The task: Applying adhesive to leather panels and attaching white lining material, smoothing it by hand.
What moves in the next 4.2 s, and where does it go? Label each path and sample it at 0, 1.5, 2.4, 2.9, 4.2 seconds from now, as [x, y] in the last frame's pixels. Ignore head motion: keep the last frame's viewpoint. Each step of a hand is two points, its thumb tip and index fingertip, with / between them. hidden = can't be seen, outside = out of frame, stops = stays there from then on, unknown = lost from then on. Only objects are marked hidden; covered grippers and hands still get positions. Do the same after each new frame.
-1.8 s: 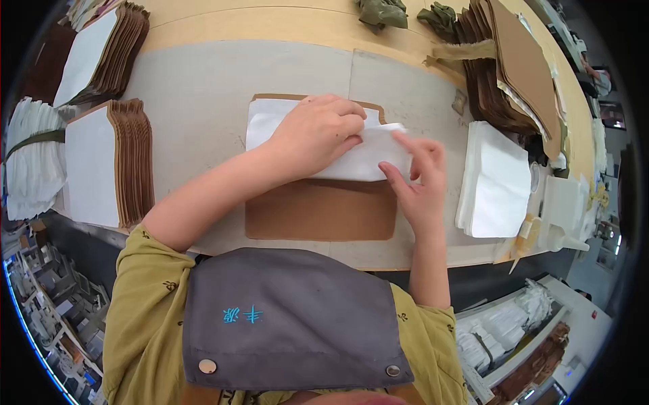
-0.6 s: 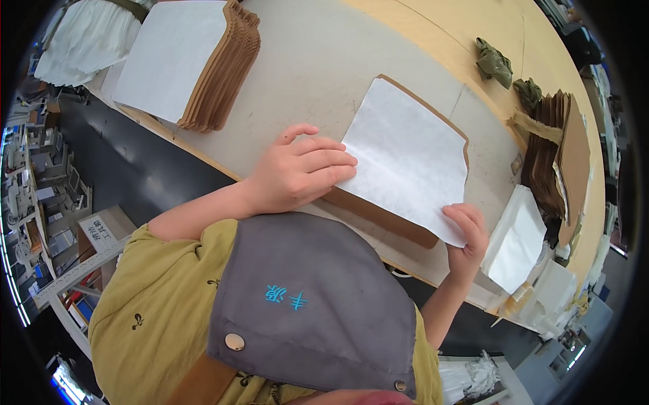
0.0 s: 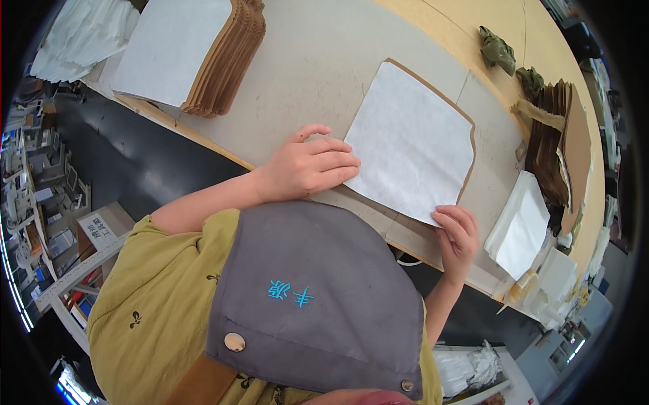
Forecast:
left hand: [340, 170]/[352, 170] [325, 169]/[346, 165] unknown
right hand: [438, 232]/[437, 215] [428, 230]/[435, 219] [449, 238]/[457, 232] [420, 246]/[431, 233] [458, 255]/[464, 242]

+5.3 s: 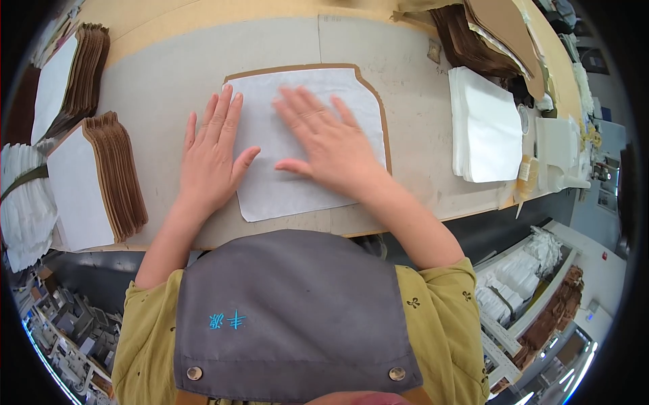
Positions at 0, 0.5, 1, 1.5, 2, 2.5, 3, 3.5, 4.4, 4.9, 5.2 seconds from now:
left hand: [257, 147]/[236, 96] [249, 148]/[222, 99] [260, 186]/[232, 137] unknown
right hand: [281, 160]/[291, 93] [329, 142]/[359, 84] [338, 166]/[375, 115] [289, 213]/[312, 151] [348, 210]/[396, 160] [296, 226]/[300, 162] [293, 235]/[276, 202] [257, 224]/[229, 175] [296, 137]/[298, 79] [309, 214]/[296, 199] [307, 203]/[293, 197]

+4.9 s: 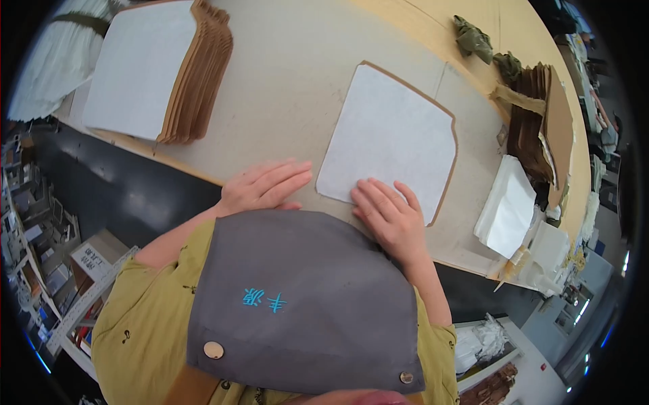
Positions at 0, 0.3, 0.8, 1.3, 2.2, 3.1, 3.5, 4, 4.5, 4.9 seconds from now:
white lining sheet: [390, 142] [389, 142] hidden hidden hidden [372, 161] [379, 149] [173, 83] [139, 70] [142, 71]
brown leather panel: [391, 141] [391, 141] [425, 140] [385, 152] [389, 156] [374, 159] [382, 147] [177, 81] [143, 69] [145, 70]
left hand: [299, 199]/[307, 175] [296, 200]/[311, 172] [313, 135]/[305, 77] [318, 106]/[341, 107] [320, 66]/[356, 85] [298, 78]/[341, 109] [320, 130]/[335, 120] [112, 82]/[127, 68] [101, 60]/[106, 53] [105, 61]/[108, 47]
right hand: [362, 211]/[359, 193] [365, 201]/[358, 190] [499, 229]/[499, 208] [487, 186]/[472, 160] [491, 155]/[486, 129] [367, 212]/[360, 186] [439, 163]/[455, 149] [274, 81]/[294, 26] [193, 51]/[191, 46] [196, 56]/[197, 50]

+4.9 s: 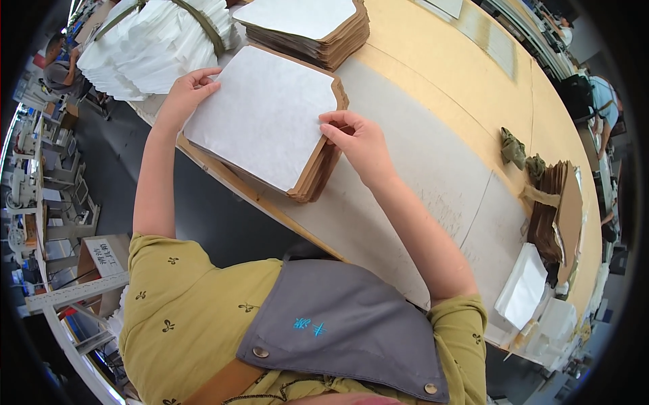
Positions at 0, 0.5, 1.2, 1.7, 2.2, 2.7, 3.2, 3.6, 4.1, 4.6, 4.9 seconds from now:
brown leather panel: [571, 213] [571, 213] [568, 211] [566, 207] [568, 207] [502, 223] [447, 233] [449, 233] [447, 235] [443, 240] [443, 240]
amber glue bottle with nozzle: [525, 333] [525, 333] [525, 333] [525, 333] [525, 333] [525, 333] [525, 333] [523, 328] [543, 343] [508, 286] [509, 278]
left hand: [218, 84]/[222, 72] [207, 90]/[209, 69] [356, 211]/[371, 205] [360, 214]/[372, 208] [361, 215]/[371, 208] [403, 220]/[407, 219] [416, 238]/[412, 238] [409, 253]/[407, 216] [402, 256]/[408, 241] [394, 235]/[407, 222] [416, 211]/[434, 199]
right hand: [324, 128]/[321, 121] [359, 135]/[356, 126] [566, 228]/[569, 224] [560, 227]/[558, 222] [559, 226]/[559, 226] [479, 262]/[485, 259] [530, 295]/[537, 291] [529, 324]/[526, 334] [542, 347]/[541, 331] [518, 298]/[512, 268] [518, 281]/[513, 264]

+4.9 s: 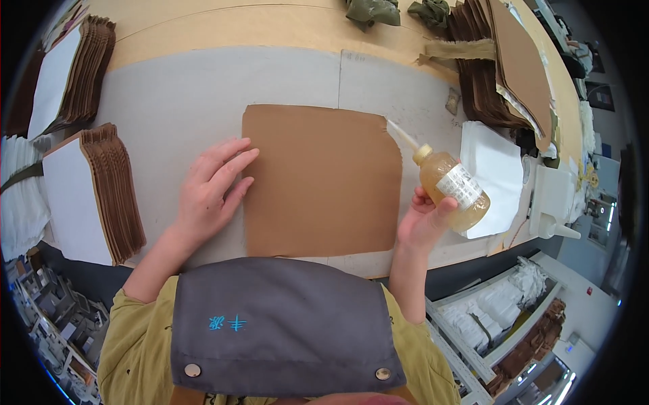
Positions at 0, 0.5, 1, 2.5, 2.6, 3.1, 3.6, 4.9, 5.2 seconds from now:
amber glue bottle with nozzle: [453, 189] [439, 185] [441, 188] [328, 154] [317, 155] [340, 184] [404, 196] [336, 124] [298, 105]
left hand: [246, 179]/[254, 154] [247, 185]/[256, 163] [246, 186]/[256, 162] [255, 189]/[261, 167] [255, 190]/[261, 168] [252, 190]/[260, 168] [246, 187]/[256, 168] [239, 174]/[244, 153] [242, 174]/[247, 155]
right hand: [459, 208]/[454, 162] [436, 201]/[447, 163] [442, 206]/[450, 165] [315, 190]/[366, 121] [301, 195]/[354, 120] [301, 216]/[355, 142] [354, 219]/[427, 161] [367, 172]/[381, 90] [335, 140]/[352, 79]

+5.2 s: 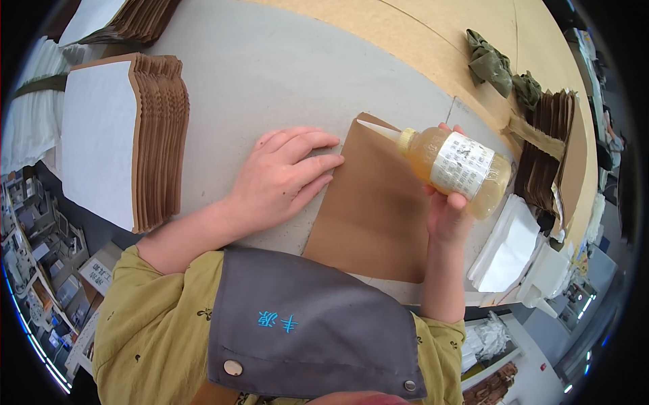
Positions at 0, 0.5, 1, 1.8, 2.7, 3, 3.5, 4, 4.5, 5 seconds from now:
amber glue bottle with nozzle: [458, 169] [460, 164] [453, 177] [420, 227] [510, 243] [520, 221] [514, 216] [515, 227] [514, 235] [512, 243]
left hand: [321, 175]/[336, 160] [316, 170]/[333, 155] [317, 164]/[330, 149] [322, 152]/[330, 140] [233, 205]/[243, 186] [221, 211]/[221, 189] [222, 211]/[226, 191] [224, 211]/[229, 194] stops
right hand: [455, 201]/[456, 129] [454, 198]/[459, 124] [454, 213]/[456, 132] [425, 275]/[417, 178] [512, 280]/[511, 209] [523, 244]/[526, 199] [513, 237]/[522, 190] [510, 251]/[523, 196] [511, 258]/[522, 205] [508, 267]/[521, 214]

